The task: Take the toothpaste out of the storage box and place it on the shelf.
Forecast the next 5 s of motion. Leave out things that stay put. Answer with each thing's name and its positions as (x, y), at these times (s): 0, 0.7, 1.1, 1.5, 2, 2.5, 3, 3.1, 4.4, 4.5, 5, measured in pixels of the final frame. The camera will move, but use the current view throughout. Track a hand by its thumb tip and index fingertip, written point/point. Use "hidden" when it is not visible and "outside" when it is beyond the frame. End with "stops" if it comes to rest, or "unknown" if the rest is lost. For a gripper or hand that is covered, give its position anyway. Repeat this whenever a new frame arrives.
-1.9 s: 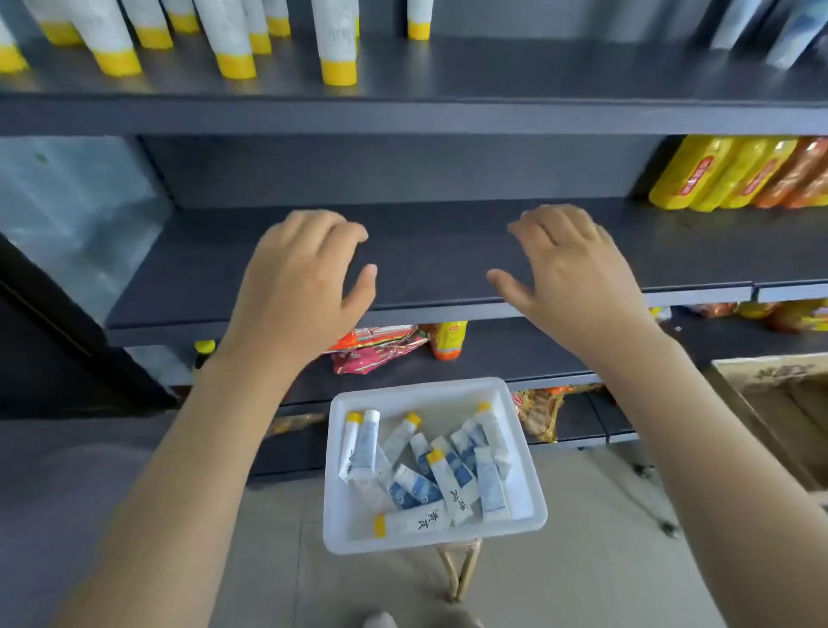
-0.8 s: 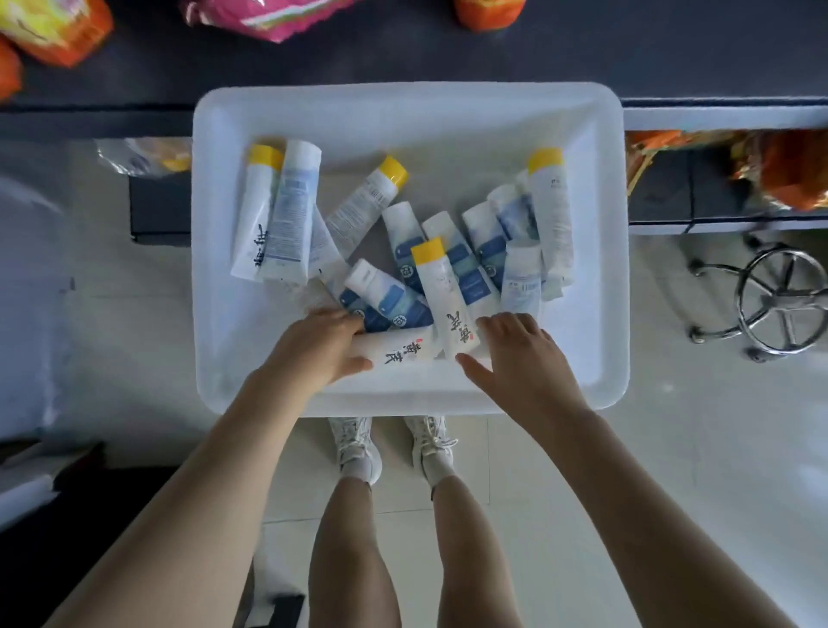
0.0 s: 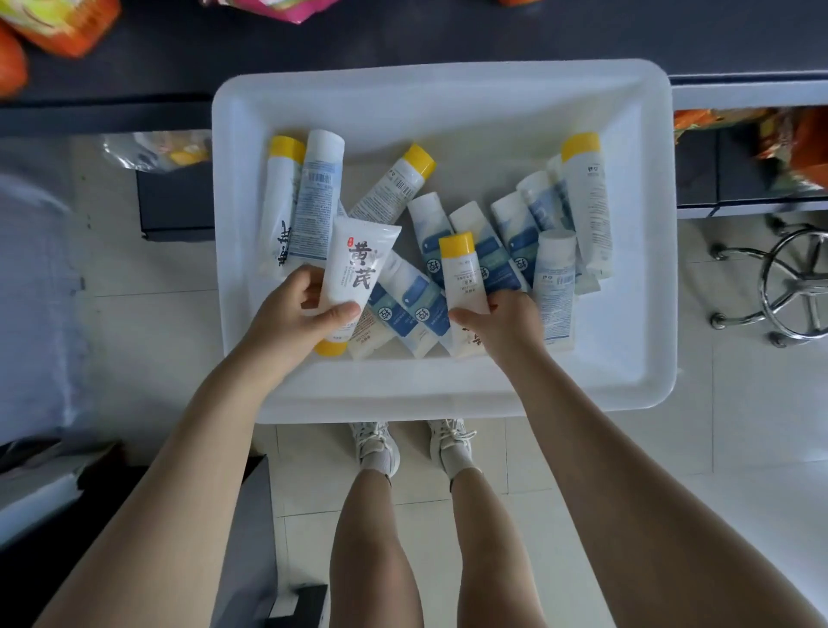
white tube with yellow cap: (352, 282) (253, 86) hidden hidden hidden hidden hidden hidden hidden hidden hidden
white tube with yellow cap: (464, 293) (611, 159) hidden hidden hidden hidden hidden hidden hidden hidden hidden
left hand: (359, 304)/(345, 279) (328, 202)/(280, 18) unknown
right hand: (448, 310)/(474, 314) (614, 209)/(643, 184) unknown

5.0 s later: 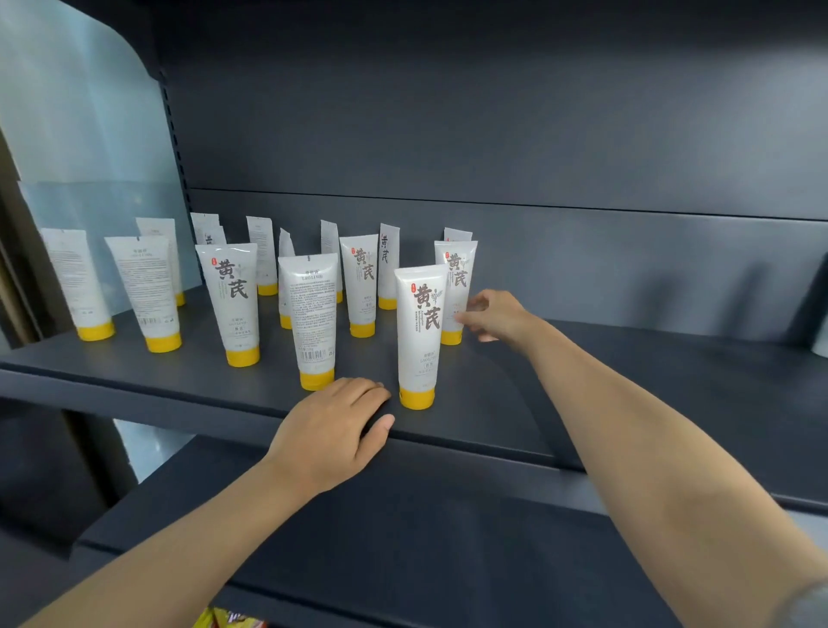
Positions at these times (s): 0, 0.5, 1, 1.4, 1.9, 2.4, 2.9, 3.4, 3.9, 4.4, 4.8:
left hand: (392, 401)/(386, 406) (394, 408)/(387, 403) (338, 354)/(315, 330) unknown
right hand: (455, 318)/(466, 311) (513, 336)/(540, 327) (612, 280)/(651, 249) unknown

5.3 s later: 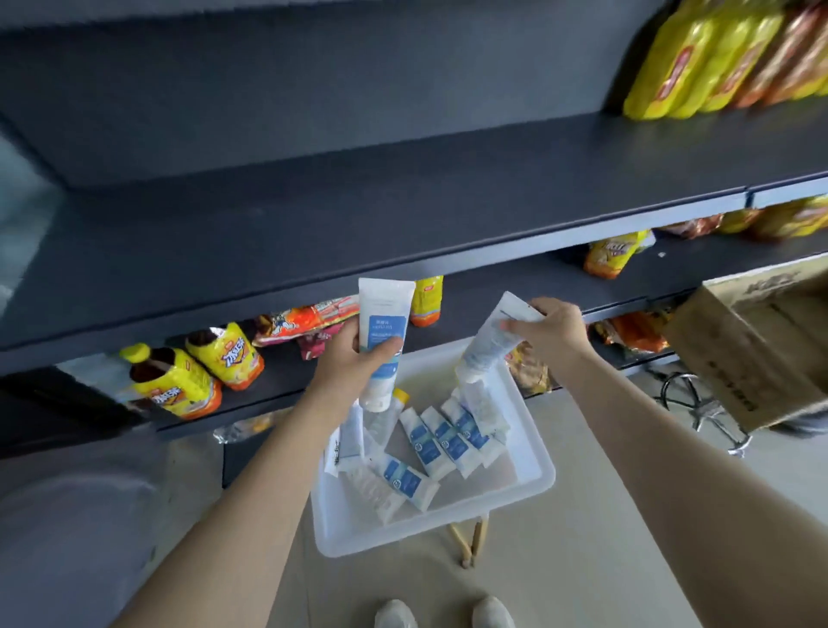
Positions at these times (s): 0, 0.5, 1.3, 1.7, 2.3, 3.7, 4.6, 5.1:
white and blue tube: (383, 341) (572, 185) outside outside outside outside outside outside
white and blue tube: (494, 338) (686, 166) outside outside outside outside outside outside
left hand: (398, 339)/(391, 324) (567, 178)/(554, 143) outside outside outside outside outside outside
right hand: (498, 325)/(516, 325) (726, 81)/(735, 84) outside outside outside outside outside outside

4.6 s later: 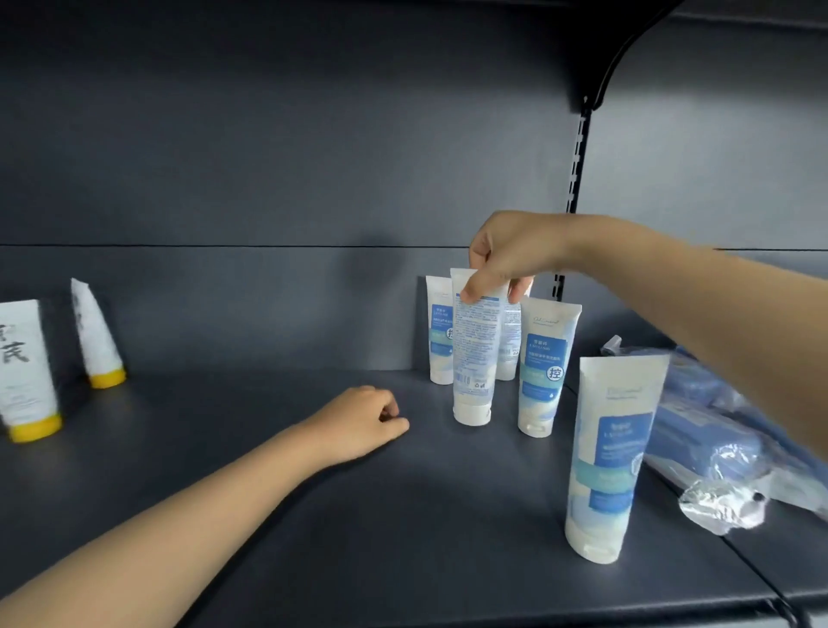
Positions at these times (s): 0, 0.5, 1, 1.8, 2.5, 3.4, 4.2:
white and blue tube: (476, 347) (459, 368) stops
left hand: (407, 415)/(397, 412) (414, 446)/(404, 429) (410, 445)/(402, 431) (318, 392)/(315, 378) unknown
right hand: (459, 298)/(481, 286) (450, 324)/(469, 323) (454, 330)/(471, 326) (472, 270)/(521, 259) unknown

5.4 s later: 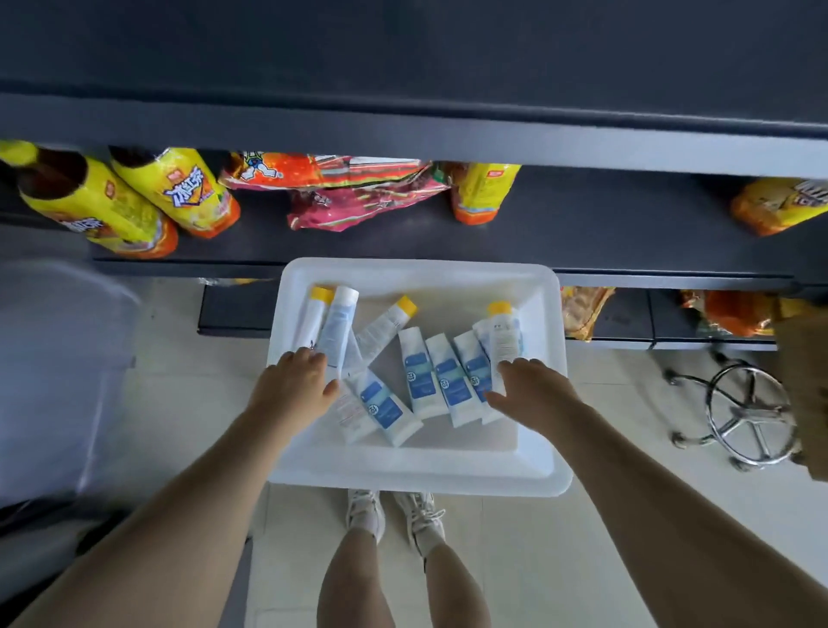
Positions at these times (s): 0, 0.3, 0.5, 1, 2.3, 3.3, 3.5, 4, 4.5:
white and blue tube: (335, 333) (335, 333) (335, 333) (338, 329) (359, 351) (351, 327) (354, 304) (493, 148) hidden
white and blue tube: (452, 379) (452, 379) (452, 379) (452, 379) (449, 384) (483, 362) (514, 332) outside hidden
left hand: (335, 372)/(316, 362) (325, 357)/(310, 363) (335, 363)/(317, 363) (351, 359)/(317, 351) (348, 372)/(348, 362) (329, 310)/(328, 321) (338, 282)/(321, 302) unknown
right hand: (483, 387)/(502, 372) (470, 383)/(490, 373) (469, 382)/(486, 373) (476, 379)/(488, 373) (445, 401)/(467, 403) (495, 371)/(505, 363) (531, 331)/(550, 336) unknown

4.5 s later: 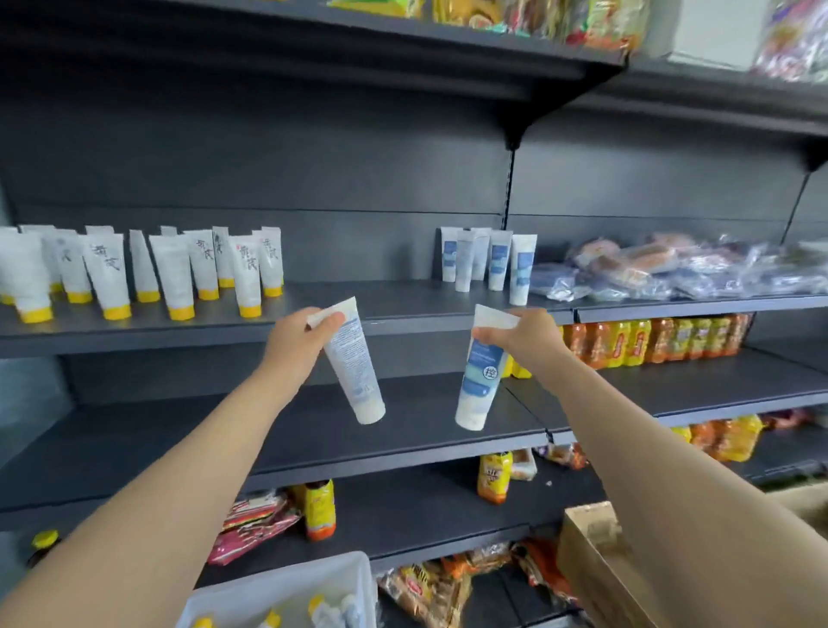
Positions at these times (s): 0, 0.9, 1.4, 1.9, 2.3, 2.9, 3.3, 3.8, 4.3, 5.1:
white and blue tube: (352, 361) (422, 244) (427, 249) (430, 255) (425, 254) (409, 245) (410, 242) (413, 252) stops
white and blue tube: (484, 368) (495, 259) (488, 267) stops
left hand: (338, 313)/(338, 322) (421, 211)/(416, 222) (426, 218)/(420, 229) (429, 224)/(419, 236) (424, 223)/(410, 237) (410, 219)/(401, 231) (410, 223)/(400, 232) (415, 234)/(407, 239) (413, 240)/(403, 237) (397, 258)/(389, 263)
right hand: (473, 331)/(490, 332) (482, 241)/(505, 237) (477, 254)/(499, 237) (475, 253)/(485, 241) (471, 223)/(476, 216) (426, 295)/(431, 301) (417, 299)/(425, 297) stops

